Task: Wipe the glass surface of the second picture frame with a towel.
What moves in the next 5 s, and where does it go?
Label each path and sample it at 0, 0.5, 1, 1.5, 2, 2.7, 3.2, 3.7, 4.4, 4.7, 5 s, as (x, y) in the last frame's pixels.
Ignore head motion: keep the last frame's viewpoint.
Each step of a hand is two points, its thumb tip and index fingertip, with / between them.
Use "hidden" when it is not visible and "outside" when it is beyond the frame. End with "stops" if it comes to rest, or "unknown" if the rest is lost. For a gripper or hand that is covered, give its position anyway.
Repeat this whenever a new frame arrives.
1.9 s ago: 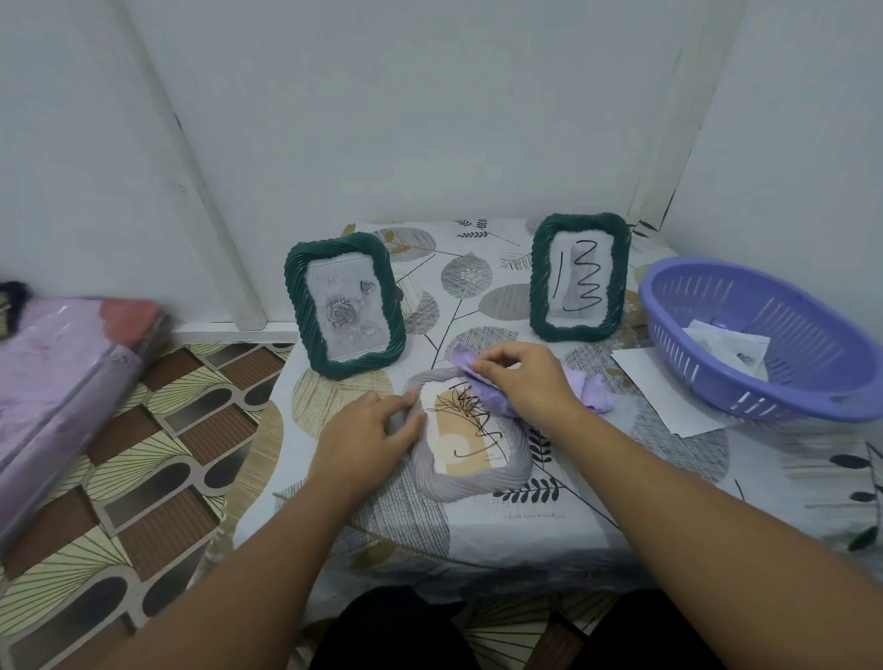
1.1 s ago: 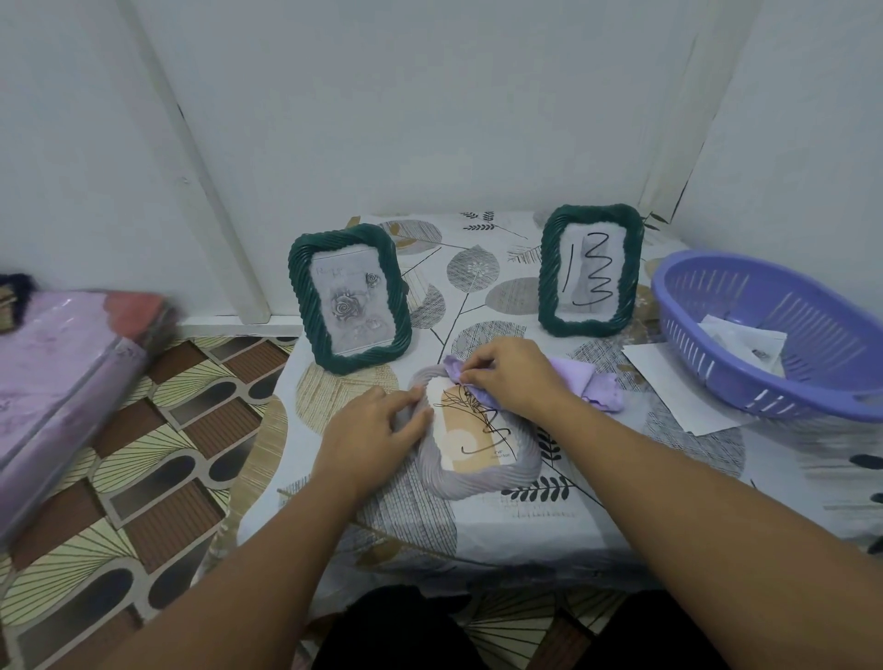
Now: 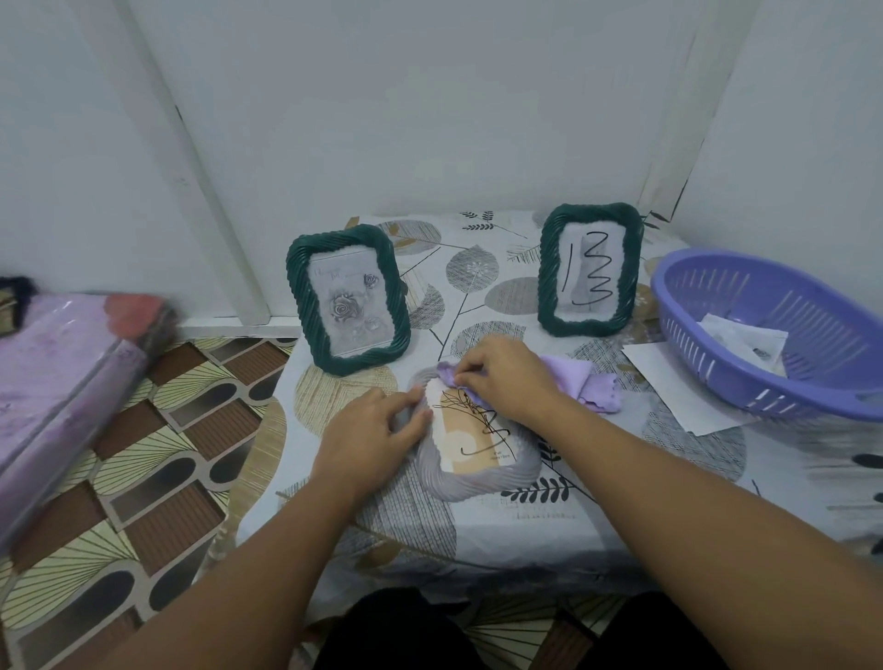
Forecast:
lilac cloth: (570, 381) (569, 380) (582, 382) (582, 382) (583, 382) (578, 383) (574, 384) (582, 384) (588, 388) stops
right hand: (455, 376)/(455, 381) (452, 377)/(453, 380) (478, 366)/(475, 370) (477, 371)/(476, 377) (479, 377)/(478, 384) (467, 387)/(469, 393) (462, 379)/(461, 383) (477, 383)/(479, 386) (487, 384)/(490, 395) (489, 388)/(487, 393) (483, 391)/(483, 395)

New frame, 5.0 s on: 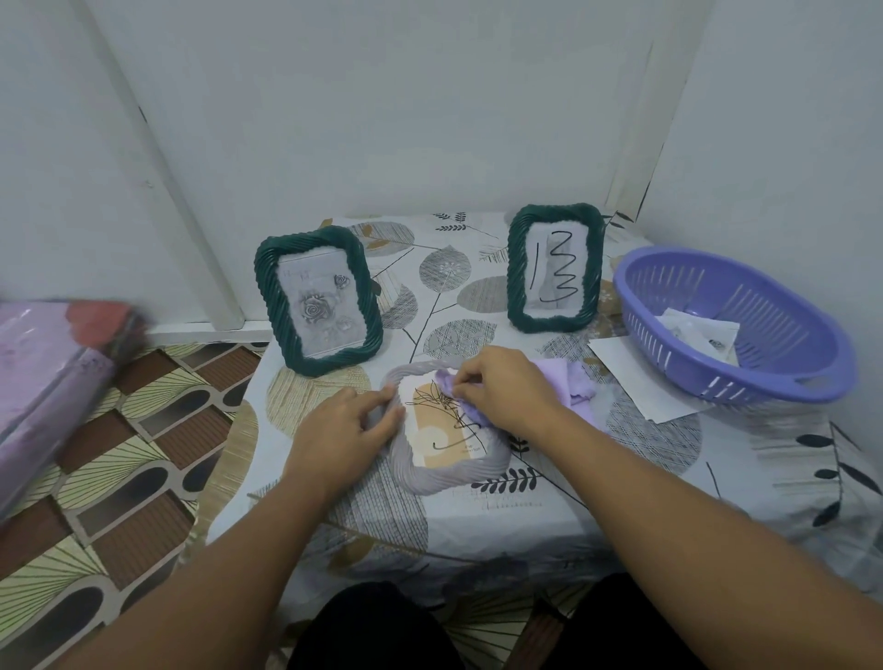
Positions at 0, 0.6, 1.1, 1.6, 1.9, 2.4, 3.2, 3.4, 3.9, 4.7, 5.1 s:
lilac cloth: (553, 383) (551, 383) (562, 381) (555, 384) (558, 384) (560, 399) stops
right hand: (454, 388)/(454, 392) (449, 401)/(446, 404) (469, 364)/(467, 365) (455, 383)/(455, 389) (456, 396)/(456, 397) (466, 396)/(474, 416) (457, 376)/(468, 394) (461, 396)/(473, 414) (455, 405)/(456, 407) (452, 421)/(453, 422) (455, 418)/(456, 418)

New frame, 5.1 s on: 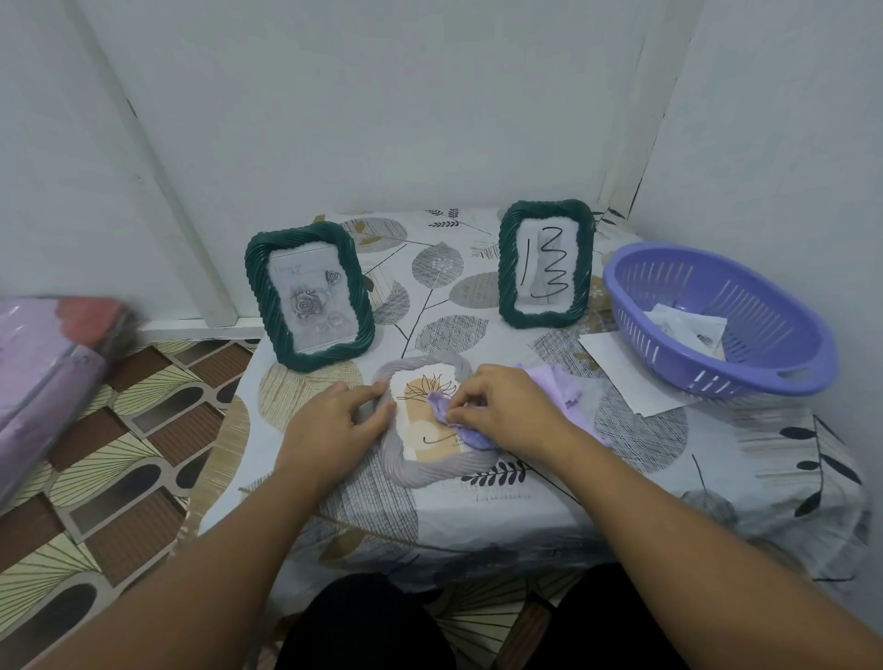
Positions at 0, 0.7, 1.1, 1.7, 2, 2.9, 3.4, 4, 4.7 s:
right hand: (445, 412)/(447, 413) (452, 398)/(452, 397) (458, 405)/(458, 407) (461, 411)/(477, 425) (458, 417)/(461, 420) (454, 432)/(456, 430) (450, 419)/(450, 421) (450, 434)/(452, 432) (442, 438)/(442, 435)

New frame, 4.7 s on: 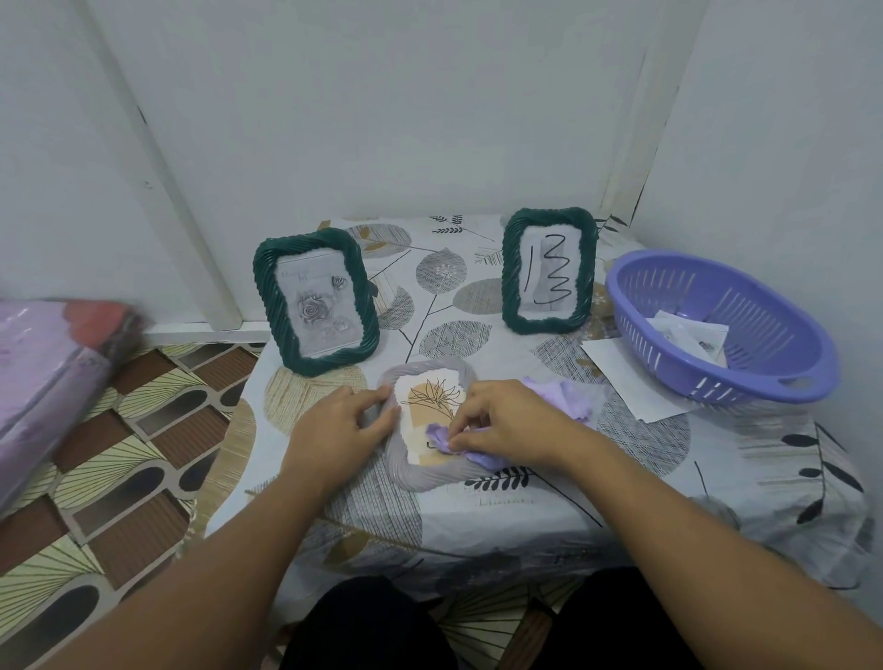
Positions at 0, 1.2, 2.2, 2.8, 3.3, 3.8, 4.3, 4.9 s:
lilac cloth: (546, 402) (539, 403) (535, 403) (554, 399) (545, 438) stops
left hand: (393, 401)/(387, 383) (393, 402)/(387, 385) (393, 401)/(388, 384) (393, 400)/(388, 384) (394, 401)/(389, 384) (397, 401)/(391, 384) (398, 387)/(382, 406) (417, 391)/(392, 392)
right hand: (446, 443)/(446, 440) (431, 444)/(432, 441) (421, 432)/(423, 430) (453, 404)/(456, 406) (498, 385)/(500, 391) (477, 363)/(478, 361) (460, 383)/(485, 402) (464, 381)/(473, 414)

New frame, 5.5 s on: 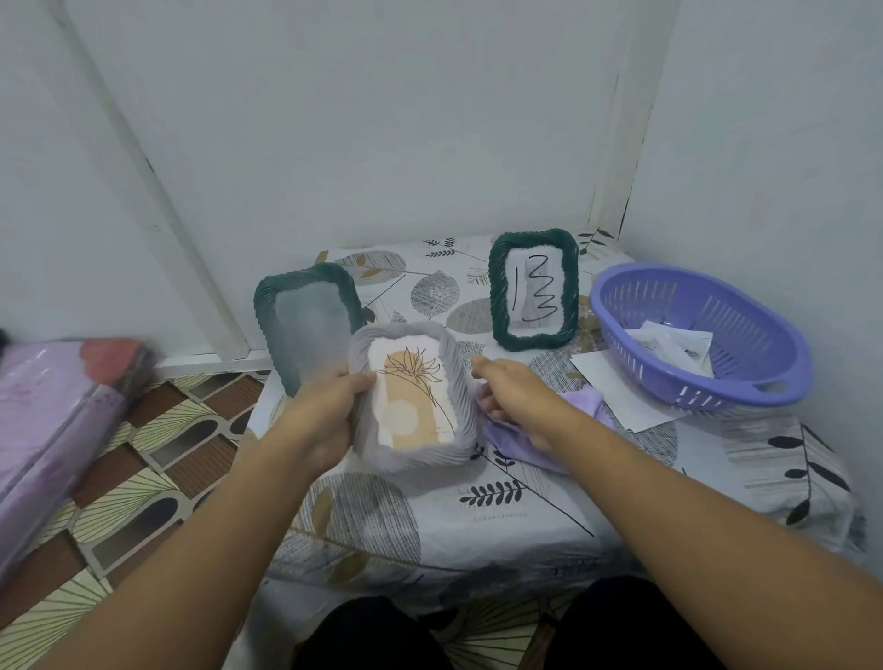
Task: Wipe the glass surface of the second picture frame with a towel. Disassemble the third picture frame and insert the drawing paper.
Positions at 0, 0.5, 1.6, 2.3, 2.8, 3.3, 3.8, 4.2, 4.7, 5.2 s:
gray picture frame with flower print: (413, 397) (409, 387) (431, 309) (430, 314) (427, 311) stops
green picture frame with zigzag scribble: (534, 290) (534, 290) (534, 290) (534, 290) (534, 290) (534, 290) (533, 288) (538, 285) (510, 282) (430, 369)
left hand: (373, 382)/(383, 379) (370, 366)/(373, 365) (386, 255)/(412, 285) (380, 272)/(389, 297) (382, 303)/(381, 306) (476, 271)/(478, 273) (518, 269)/(488, 251) (506, 277)/(506, 257) (470, 261)/(468, 239) (375, 352)/(374, 332)
right hand: (476, 356)/(471, 385) (468, 322)/(438, 365) (481, 260)/(442, 299) (477, 260)/(445, 300) (484, 282)/(460, 320) (546, 270)/(541, 273) (569, 248)/(567, 250) (580, 239)/(553, 255) (570, 251)/(536, 273) (480, 325)/(445, 351)

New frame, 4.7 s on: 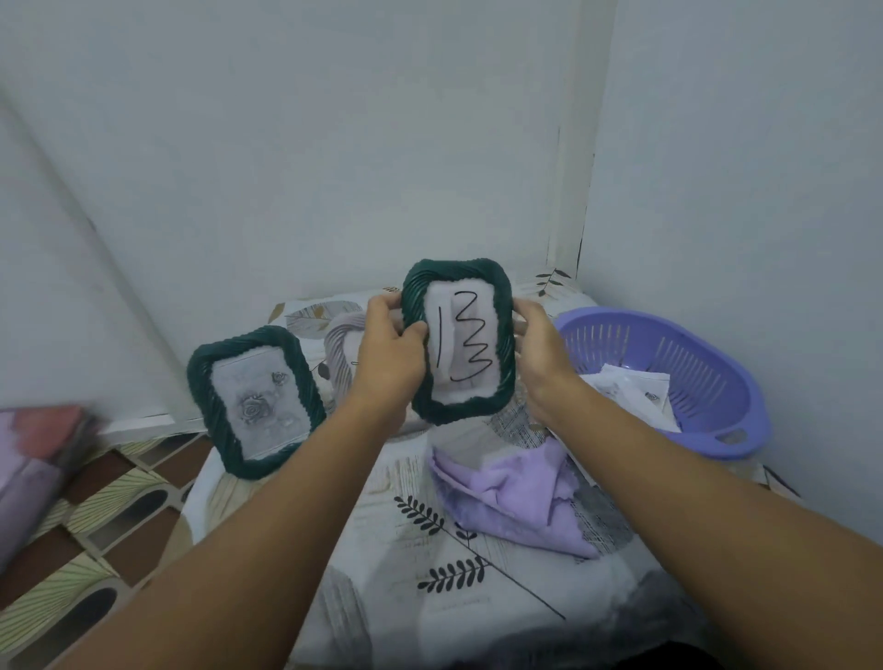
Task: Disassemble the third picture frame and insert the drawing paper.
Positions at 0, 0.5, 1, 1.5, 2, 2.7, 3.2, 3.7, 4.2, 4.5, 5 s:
green picture frame with zigzag scribble: (459, 340) (378, 439) (347, 442) (305, 473) (356, 509) (366, 525) (369, 527) (370, 526) (369, 527) (368, 526) (357, 531)
left hand: (415, 323)/(411, 300) (315, 428)/(315, 404) (328, 392)/(333, 396) (268, 401)/(277, 412) (286, 464)/(305, 476) (298, 470)/(304, 485) (310, 469)/(303, 489) (296, 475)/(303, 488) (296, 473)/(302, 488) (296, 474)/(304, 485) (321, 583)/(315, 575)
right hand: (516, 306)/(486, 329) (430, 388)/(396, 416) (373, 394)/(361, 424) (325, 437)/(316, 405) (367, 476)/(384, 443) (390, 453)/(399, 453) (384, 452)/(408, 461) (381, 451)/(407, 459) (394, 450)/(408, 463) (395, 453)/(403, 465) (390, 540)/(391, 518)

